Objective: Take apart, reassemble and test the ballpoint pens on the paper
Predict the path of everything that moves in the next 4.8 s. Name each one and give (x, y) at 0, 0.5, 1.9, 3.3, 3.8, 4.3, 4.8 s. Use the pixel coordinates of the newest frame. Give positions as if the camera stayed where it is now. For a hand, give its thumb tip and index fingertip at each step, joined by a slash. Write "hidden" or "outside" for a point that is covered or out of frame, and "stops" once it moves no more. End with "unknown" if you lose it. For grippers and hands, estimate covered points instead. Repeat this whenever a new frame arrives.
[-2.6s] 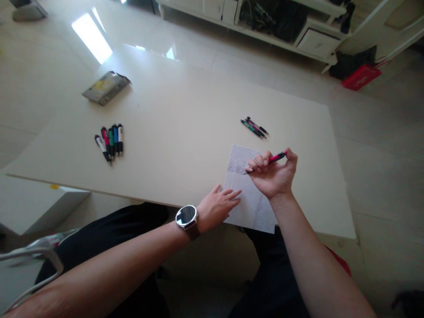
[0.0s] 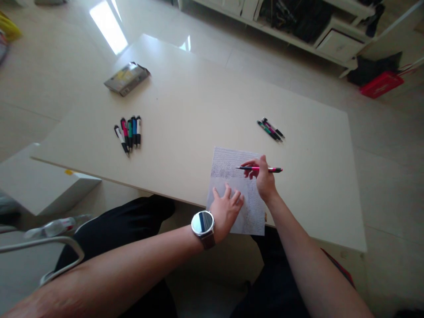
pink and black ballpoint pen: (259, 169) (250, 180) (257, 165) (270, 139) stops
white ballpoint pen barrel with black clicker: (139, 127) (139, 127) (139, 127) (135, 126) (234, 187) (299, 281) (234, 176)
left hand: (236, 205)/(244, 197) (236, 206)/(243, 198) (232, 214)/(244, 200) unknown
right hand: (259, 154)/(244, 164) (236, 179)/(240, 183) (258, 157)/(256, 159) (142, 141)/(150, 141) (260, 196)/(265, 193) (345, 317)/(346, 308) (251, 178)/(252, 183)

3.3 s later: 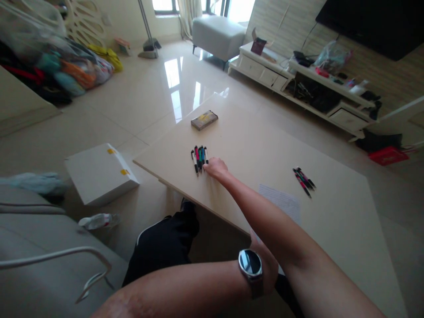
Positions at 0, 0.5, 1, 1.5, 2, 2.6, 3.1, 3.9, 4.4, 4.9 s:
scribbled sheet of paper: (281, 205) (281, 205) (281, 205) (281, 205) (281, 205) (304, 229) (310, 235) stops
white ballpoint pen barrel with black clicker: (206, 155) (293, 224) outside (296, 215) (283, 205) (283, 203) (287, 210) (282, 208) stops
right hand: (207, 166)/(209, 166) (317, 236)/(317, 235) outside (309, 219)/(306, 224) (287, 207)/(286, 207) (278, 221)/(276, 216) (300, 206)/(287, 216) (289, 208)/(287, 213) (291, 209)/(291, 207) (293, 205)/(289, 212)

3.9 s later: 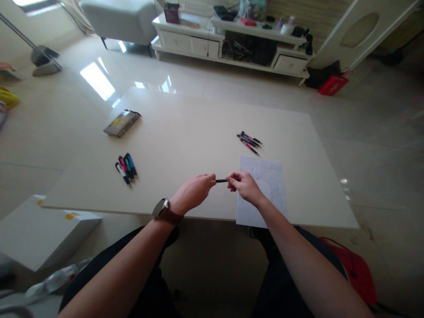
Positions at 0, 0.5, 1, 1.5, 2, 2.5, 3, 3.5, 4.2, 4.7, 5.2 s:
white ballpoint pen barrel with black clicker: (213, 182) (213, 181) (213, 180) (213, 180) (213, 180) (213, 178) (196, 176) (189, 183) stops
black pen grip section: hidden hidden hidden (224, 176) (224, 177) (236, 171) (240, 173) (234, 175) (236, 174) (245, 171) (234, 175)
thin ink refill: hidden hidden hidden (218, 178) (219, 177) (221, 175) (226, 178) (222, 182) (222, 181) (204, 183) (205, 184)
left hand: (216, 182)/(213, 186) (216, 183)/(217, 183) (216, 182)/(215, 185) (217, 181)/(216, 183) (218, 180)/(218, 182) (219, 180)/(215, 180) (195, 179)/(197, 179) (219, 188)/(218, 185) (216, 187)/(217, 190) (197, 189)/(198, 186) (221, 184)/(219, 186)
right hand: (225, 177)/(228, 182) (225, 178)/(229, 175) (226, 173)/(229, 181) (228, 174)/(231, 173) (227, 174)/(228, 173) (230, 172)/(234, 170) (232, 174)/(234, 173) (226, 178)/(229, 176) (228, 175)/(229, 175) (236, 171)/(237, 172) (225, 177)/(226, 178)

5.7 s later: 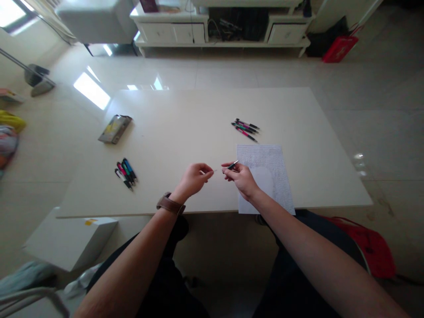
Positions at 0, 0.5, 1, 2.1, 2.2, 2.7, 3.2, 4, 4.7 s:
black pen grip section: (232, 166) (226, 170) (218, 174) (215, 171) (217, 170) (204, 172) (199, 179) stops
small metal spring: (215, 170) (204, 170) hidden hidden hidden hidden (204, 170) stops
silver pen tip cone: (237, 162) (234, 165) hidden (222, 169) (222, 169) (222, 170) (220, 173) (215, 172) (215, 173)
left hand: (214, 172)/(212, 175) (203, 168)/(204, 165) (217, 177)/(216, 175) (213, 168)/(213, 179) (215, 171)/(216, 174) (204, 174)/(204, 177) (200, 181)/(197, 181) (203, 182)/(199, 181) (202, 184)/(200, 183)
right hand: (221, 169)/(223, 168) (224, 168)/(225, 170) (219, 167)/(223, 180) (220, 171)/(219, 170) (221, 170)/(220, 170) (221, 170)/(221, 171) (220, 174)/(220, 176) (221, 186)/(213, 171) (219, 189)/(212, 175)

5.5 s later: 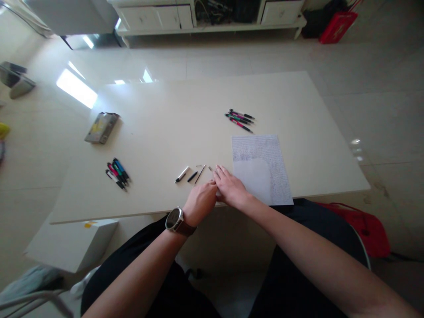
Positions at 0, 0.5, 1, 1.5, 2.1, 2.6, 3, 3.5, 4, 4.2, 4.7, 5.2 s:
white ballpoint pen barrel with black clicker: (182, 174) (182, 174) (182, 174) (182, 174) (182, 174) (182, 174) (182, 174) (182, 174) (184, 171) (184, 169) (193, 168) hidden
left hand: (214, 194)/(220, 191) (214, 192)/(217, 191) (212, 191)/(216, 190) (214, 191)/(217, 191) (214, 192)/(217, 190) (214, 191)/(217, 190) (214, 191)/(217, 190) (211, 189)/(215, 188) (187, 171)/(185, 170) (187, 168)/(185, 170) (193, 171)/(195, 169) (198, 181)/(198, 183)
right hand: (216, 195)/(213, 173) (215, 191)/(213, 173) stops

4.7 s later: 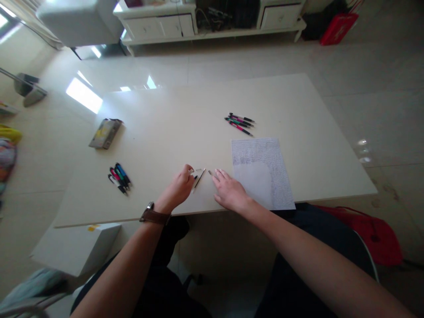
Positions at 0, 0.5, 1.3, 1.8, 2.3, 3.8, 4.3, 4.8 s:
white ballpoint pen barrel with black clicker: (193, 172) hidden hidden (205, 181) (207, 178) (186, 171) (200, 165) (203, 171)
thin ink refill: (200, 178) (202, 176) (201, 174) (211, 172) (213, 169) (190, 163) (206, 156) (211, 161)
left hand: (193, 175)/(195, 173) (198, 185)/(198, 186) (198, 181)/(199, 183) (209, 183)/(209, 183) (214, 185)/(211, 180) (195, 172)/(193, 170) (207, 165)/(206, 167) (211, 172)/(210, 175)
right hand: (216, 194)/(213, 177) (216, 193)/(213, 178) (214, 188)/(212, 179) (208, 169)/(212, 172) (215, 160)/(220, 165) (212, 175)/(212, 174) (217, 172)/(218, 172) (210, 170)/(213, 172)

